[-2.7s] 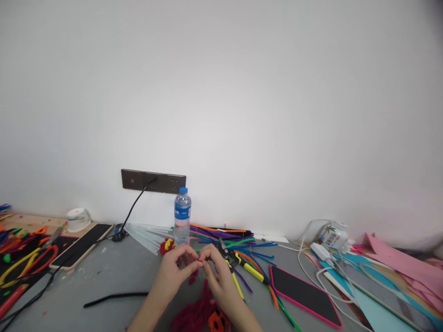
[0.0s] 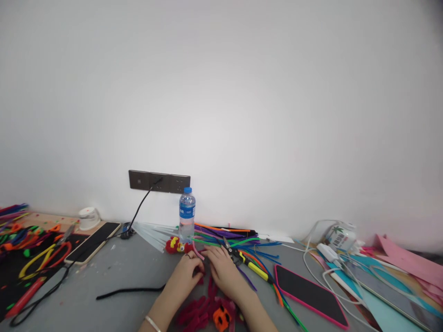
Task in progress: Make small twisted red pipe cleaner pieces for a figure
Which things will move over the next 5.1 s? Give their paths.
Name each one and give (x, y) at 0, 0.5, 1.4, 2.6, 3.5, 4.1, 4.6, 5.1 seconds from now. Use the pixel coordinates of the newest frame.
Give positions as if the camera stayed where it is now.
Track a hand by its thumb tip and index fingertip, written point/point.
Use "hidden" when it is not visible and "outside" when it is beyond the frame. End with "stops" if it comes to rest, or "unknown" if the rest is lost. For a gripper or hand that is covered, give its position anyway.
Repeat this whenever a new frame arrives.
red pipe cleaner: hidden hidden hidden hidden (218, 250) (218, 251) (215, 253) (208, 262)
left hand: (197, 274)/(204, 275) (195, 277)/(205, 273) (193, 276)/(204, 276) (199, 281)/(199, 278) (198, 268)/(203, 270) (210, 265)/(214, 266) (205, 255)/(201, 253) (205, 252)/(203, 255)
right hand: (214, 264)/(199, 256) (213, 262)/(199, 255) (213, 258)/(203, 254) (218, 265)/(203, 256) (218, 244)/(214, 244) (222, 242)/(222, 241) (223, 244)/(218, 242) (208, 258)/(209, 259)

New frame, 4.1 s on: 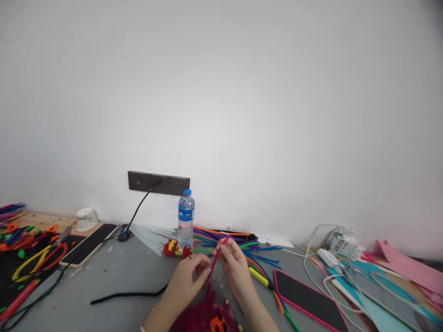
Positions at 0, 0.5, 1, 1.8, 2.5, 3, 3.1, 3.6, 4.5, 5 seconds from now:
red pipe cleaner: (217, 255) (213, 258) (206, 266) (207, 269) (208, 275) (208, 276) (207, 275) (206, 273) (215, 260) (218, 260)
left hand: (209, 270)/(212, 270) (203, 259)/(200, 257) (203, 256)/(202, 259) (210, 269)/(201, 273) (208, 264)/(207, 262) (207, 266)/(203, 269) (207, 265)/(202, 268) (203, 258)/(197, 262) (208, 267)/(203, 272) (212, 267)/(209, 272)
right hand: (221, 246)/(221, 245) (222, 248)/(217, 246) (207, 262)/(208, 264) (207, 265)/(210, 267) (206, 268)/(208, 274) (204, 270)/(207, 278) (204, 268)/(207, 277) (204, 264)/(204, 272) (218, 259)/(216, 257) (223, 255)/(221, 257)

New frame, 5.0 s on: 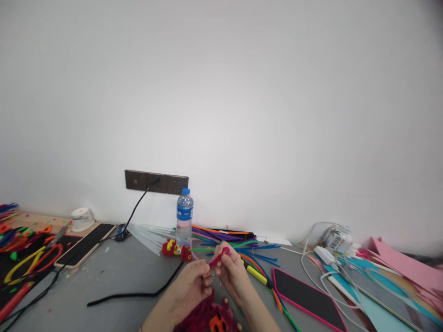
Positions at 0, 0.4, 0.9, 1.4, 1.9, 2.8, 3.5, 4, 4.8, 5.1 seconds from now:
yellow and black snips: (250, 269) (250, 269) (250, 269) (250, 269) (236, 269) (250, 271) (239, 274) (220, 287) (209, 281) (207, 283)
red pipe cleaner: (217, 259) (219, 259) (216, 260) (214, 275) (197, 254) (188, 258) (187, 250) (187, 250) (187, 246) (187, 243)
left hand: (211, 267)/(208, 272) (212, 267)/(209, 271) (210, 267)/(203, 272) (214, 266)/(221, 284) (204, 256)/(207, 258) (193, 249)/(190, 253) (193, 250)/(189, 252) (189, 251)/(184, 252) (188, 248)/(188, 248) (186, 247)/(187, 242)
right hand: (222, 254)/(220, 256) (222, 250)/(224, 257) (225, 248)/(225, 254) (220, 258)/(221, 261) (234, 258)/(237, 256) (246, 256)/(244, 255) (248, 269)/(236, 264) (226, 286)/(202, 277) (212, 281)/(201, 260) (202, 289)/(196, 279)

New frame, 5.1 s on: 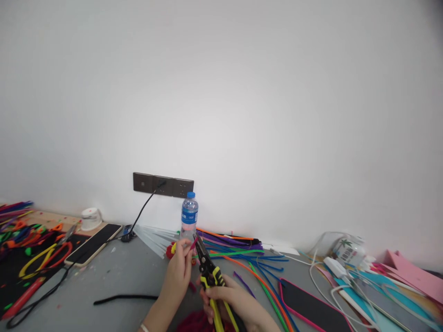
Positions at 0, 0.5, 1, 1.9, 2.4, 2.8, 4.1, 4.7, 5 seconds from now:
yellow and black snips: (215, 286) (222, 277) (253, 277) (256, 273) stops
red pipe cleaner: (192, 247) (190, 243) (197, 250) (205, 256) (212, 268) (213, 263) hidden (228, 257) (228, 256)
short red pipe cleaner piece: hidden hidden hidden (210, 264) (212, 278) (230, 270) (222, 275) stops
left hand: (191, 251)/(191, 245) (187, 248)/(185, 233) (196, 254)/(199, 254) (209, 258)/(211, 264) (215, 267)/(220, 274) (208, 264)/(211, 264) (195, 289)/(199, 283) (189, 289)/(198, 290) (188, 285)/(200, 277)
right hand: (206, 294)/(200, 284) (208, 276)/(209, 272) (245, 275)/(245, 272) (225, 252)/(224, 256) (216, 262)/(218, 267) (232, 258)/(237, 265) (227, 252)/(233, 257) (220, 257)/(218, 257) (221, 255)/(219, 257)

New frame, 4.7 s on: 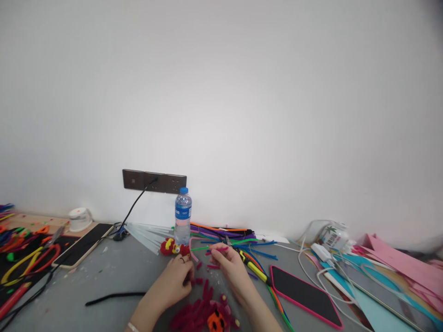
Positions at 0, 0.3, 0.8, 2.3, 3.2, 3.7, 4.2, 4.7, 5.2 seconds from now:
red pipe cleaner: (221, 249) (221, 248) (206, 257) (204, 263) (203, 270) (204, 276) (206, 255) (201, 256) (204, 262)
left hand: (184, 283)/(193, 283) (182, 279)/(195, 271) (201, 263)/(201, 264) (200, 254)/(201, 262) (203, 262)/(202, 270) (204, 269)/(202, 278) (199, 255)/(196, 263) (201, 255)/(198, 263) (206, 263)/(197, 272)
right hand: (213, 250)/(212, 250) (214, 248)/(213, 250) (206, 255)/(209, 260) (202, 265)/(206, 265) (207, 275)/(208, 275) (206, 278)/(207, 284) (210, 257)/(211, 261) (205, 262)/(207, 264) (209, 255)/(209, 258)

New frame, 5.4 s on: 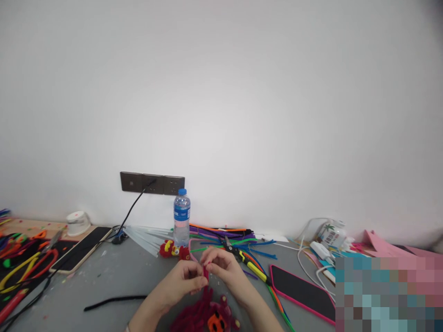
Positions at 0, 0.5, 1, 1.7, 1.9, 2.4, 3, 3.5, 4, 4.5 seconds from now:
red pipe cleaner: (206, 272) (206, 267) (204, 260) (202, 257) (201, 260) (201, 260) (203, 263) (205, 275) (210, 275) (208, 260)
left hand: (210, 278)/(201, 289) (208, 270)/(203, 276) (203, 263)/(203, 267) (200, 253)/(198, 251) (199, 254)/(198, 250) (202, 255)/(197, 251) (205, 264)/(196, 259) (211, 284)/(199, 268) (210, 281)/(197, 270) (205, 269)/(203, 266)
right hand: (207, 265)/(208, 268) (207, 259)/(211, 258) (207, 255)/(213, 256) (205, 259)/(208, 259) (201, 264)/(206, 262) (200, 265)/(206, 264) (206, 267)/(209, 272) (209, 283)/(203, 268) (206, 280)/(207, 277) (204, 259)/(206, 265)

